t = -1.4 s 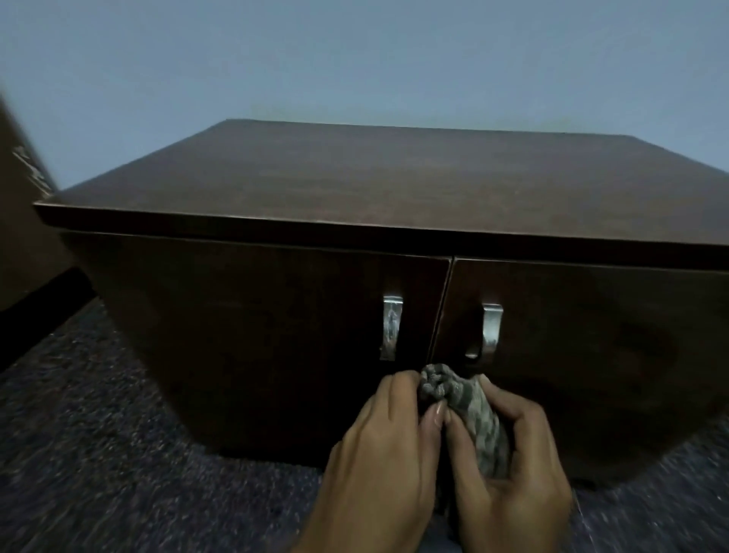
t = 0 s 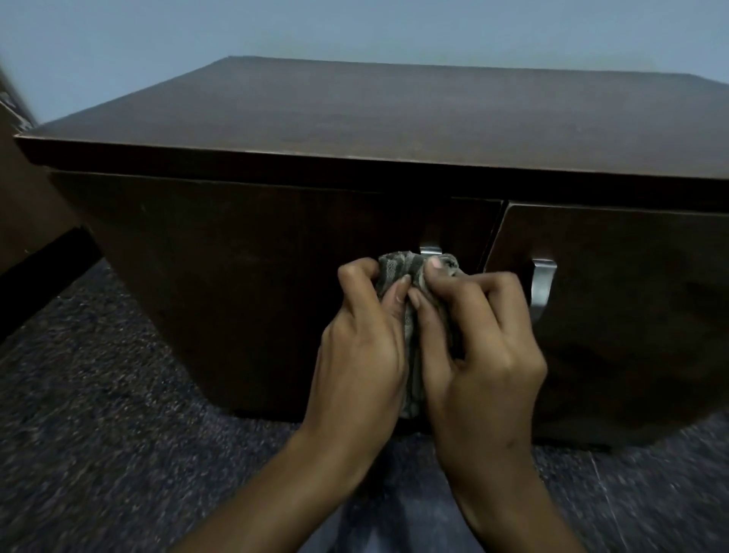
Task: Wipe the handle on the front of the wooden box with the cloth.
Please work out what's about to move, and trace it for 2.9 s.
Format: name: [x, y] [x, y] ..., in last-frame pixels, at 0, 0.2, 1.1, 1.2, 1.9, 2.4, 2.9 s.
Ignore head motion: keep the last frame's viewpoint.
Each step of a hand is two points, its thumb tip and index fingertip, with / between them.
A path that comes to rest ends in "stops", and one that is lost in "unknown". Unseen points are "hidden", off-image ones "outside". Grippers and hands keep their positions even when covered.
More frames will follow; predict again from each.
green striped cloth: [417, 314] [414, 323] [409, 337] [409, 339] [407, 358] [420, 310] [408, 403]
left hand: [414, 285]/[409, 282] [413, 321]/[402, 292] [410, 328]/[405, 314] [410, 331]/[405, 316] [406, 330]/[401, 333] [411, 268]/[402, 266] [396, 343]/[389, 348]
right hand: [426, 297]/[430, 269] [418, 325]/[427, 304] [421, 339]/[428, 339] [418, 340]/[427, 340] [415, 348]/[419, 332] [431, 283]/[438, 256] [423, 366]/[423, 331]

